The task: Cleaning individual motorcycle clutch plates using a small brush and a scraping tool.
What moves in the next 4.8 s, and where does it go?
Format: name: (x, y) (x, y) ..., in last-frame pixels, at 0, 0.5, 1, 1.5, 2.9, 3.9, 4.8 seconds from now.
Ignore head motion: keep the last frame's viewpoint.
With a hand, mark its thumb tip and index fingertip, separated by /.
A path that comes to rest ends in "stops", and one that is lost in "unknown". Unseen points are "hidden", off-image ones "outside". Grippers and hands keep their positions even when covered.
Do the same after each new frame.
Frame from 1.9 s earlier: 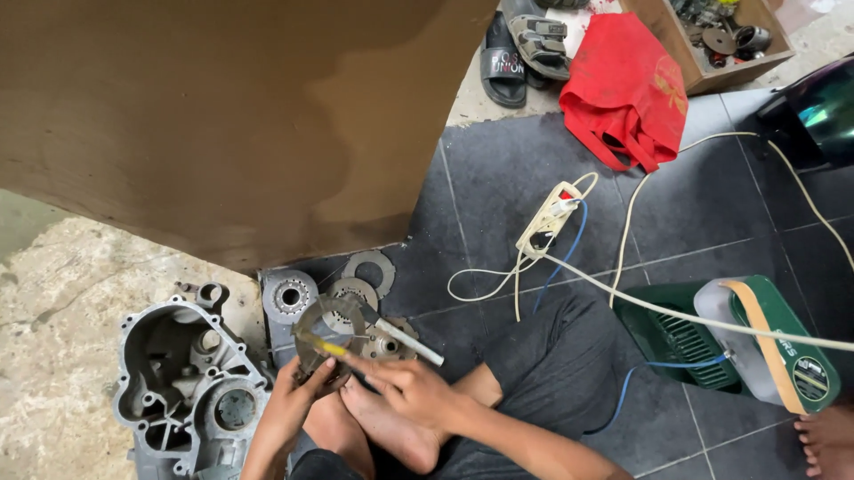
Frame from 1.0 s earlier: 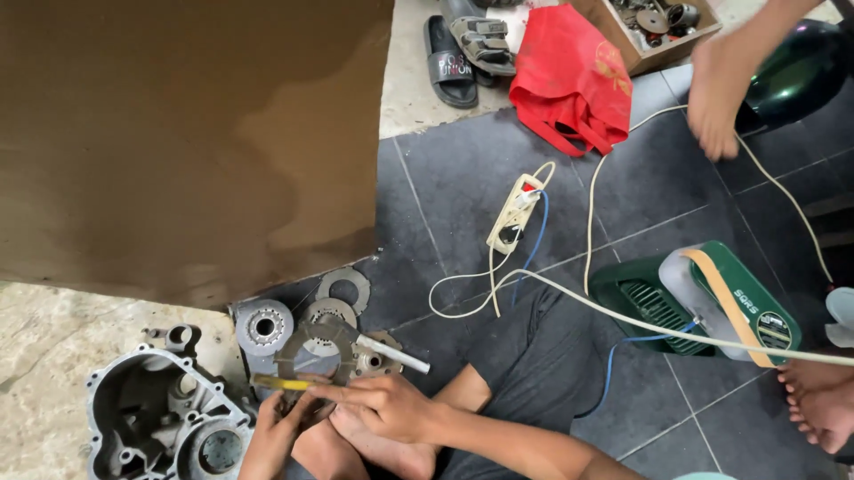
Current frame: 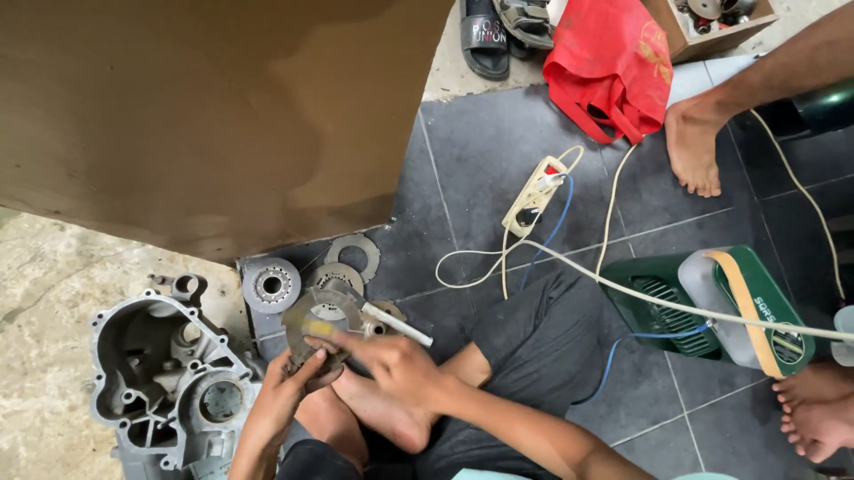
tabbed clutch friction plate: (323, 328) (313, 336) (324, 321) (325, 325) (328, 334) (324, 316) (342, 324)
yellow-handled wire brush: (334, 336) (323, 348) (340, 316) (323, 349) (319, 343) (330, 303) (386, 265)
left hand: (319, 356)/(329, 349) (314, 355)/(324, 344) (322, 354)/(332, 347) (322, 355)/(331, 348) (325, 345)/(334, 340) (324, 345)/(334, 339) (338, 348)/(336, 324)
right hand: (368, 359)/(336, 335) (371, 372)/(332, 351) (371, 354)/(356, 347) (365, 368)/(338, 355) (352, 358)/(330, 348) (361, 333)/(340, 315) (374, 298)/(402, 252)

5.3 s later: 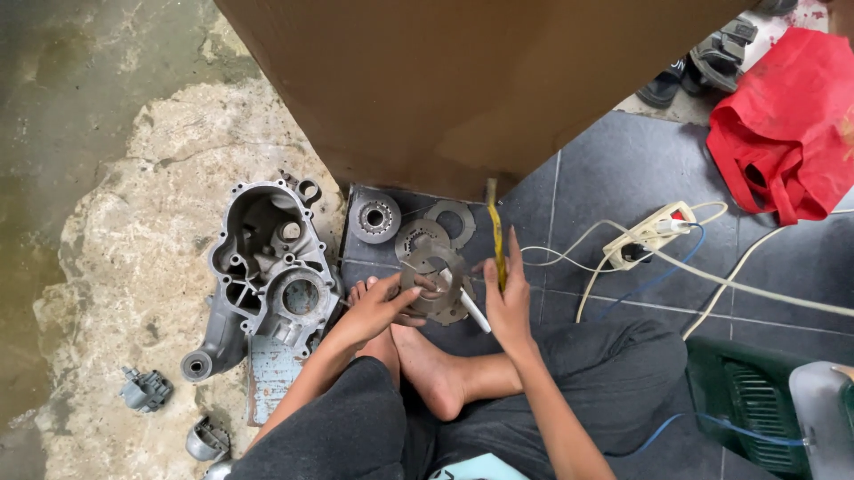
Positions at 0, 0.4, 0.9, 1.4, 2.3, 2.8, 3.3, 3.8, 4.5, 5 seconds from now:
tabbed clutch friction plate: (434, 279) (419, 270) (417, 270) (418, 268) (415, 274) (418, 265) (421, 268) (419, 266) (425, 275) (427, 277)
yellow-handled wire brush: (496, 237) (428, 286) (438, 277) (446, 270) (439, 266) (422, 279) (435, 281) (435, 289) (487, 260) (481, 263)
left hand: (419, 288)/(430, 280) (407, 278)/(414, 267) (405, 283)/(412, 274) (407, 279)/(411, 270) (403, 282)/(412, 278) (404, 280)/(415, 272) (409, 274)/(419, 279) (401, 278)/(412, 275) (411, 281)/(424, 284) (411, 285)/(422, 283)
right hand: (487, 263)/(511, 231) (445, 308)/(436, 281) (451, 305)/(441, 292) (454, 305)/(446, 292) (450, 295)/(439, 278) (447, 313)/(435, 284) (447, 307)/(471, 269) (450, 311)/(475, 280) (447, 298)/(491, 261) (442, 303)/(486, 261)

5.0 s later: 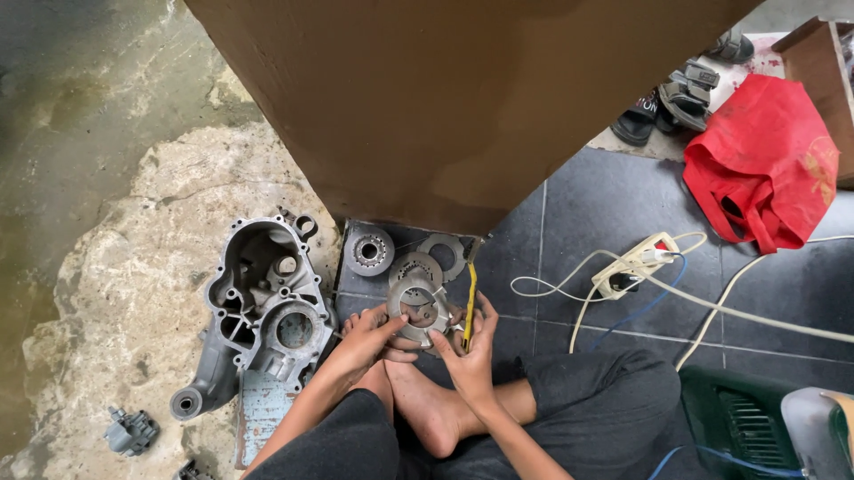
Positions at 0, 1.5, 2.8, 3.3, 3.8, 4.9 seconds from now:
tabbed clutch friction plate: (419, 311) (423, 298) (427, 334) stops
yellow-handled wire brush: (471, 296) (363, 322) (409, 302) (399, 311) (434, 282) hidden
right hand: (434, 336)/(476, 295) (433, 345)/(425, 323) (469, 302)/(476, 304) (459, 308)/(467, 309) (475, 301)/(491, 284) (421, 254)/(419, 246)

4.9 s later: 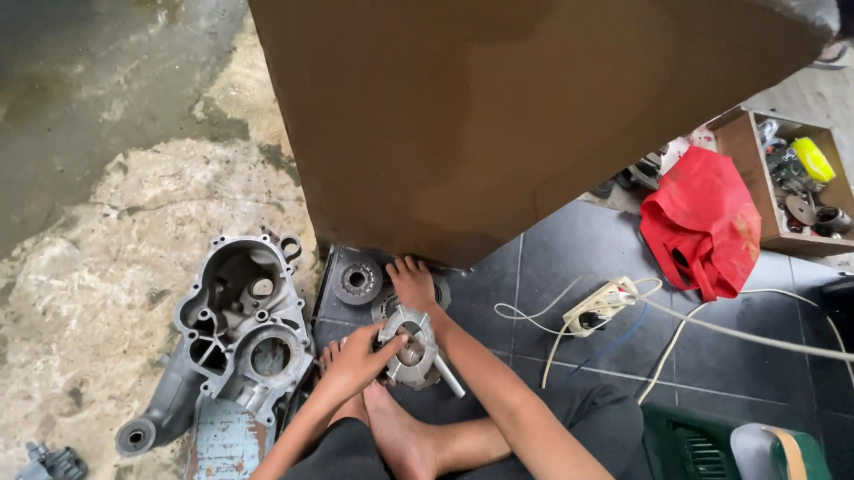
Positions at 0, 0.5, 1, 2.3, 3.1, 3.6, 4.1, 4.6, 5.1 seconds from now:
tabbed clutch friction plate: (408, 345) (451, 315) (505, 301) (448, 338) (453, 327) (402, 362) (415, 383) (423, 384) (420, 390)
thin metal scraping rod: hidden hidden hidden (503, 348) (489, 323) (387, 266) (332, 282) (337, 284) (341, 288)
left hand: (401, 342)/(400, 338) (453, 316)/(439, 335) (484, 314)/(505, 284) (440, 340)/(446, 297) (436, 331)/(455, 295) (403, 353)/(399, 358) (406, 381)/(400, 372) (413, 371)/(401, 366) (380, 349)/(360, 334)
right hand: (396, 276)/(394, 267) (401, 302)/(400, 277) (541, 301)/(531, 292) (469, 338)/(481, 326) (484, 320)/(476, 310) (380, 267)/(379, 265) (323, 286)/(323, 286) (328, 285)/(333, 294) (330, 287)/(338, 299)

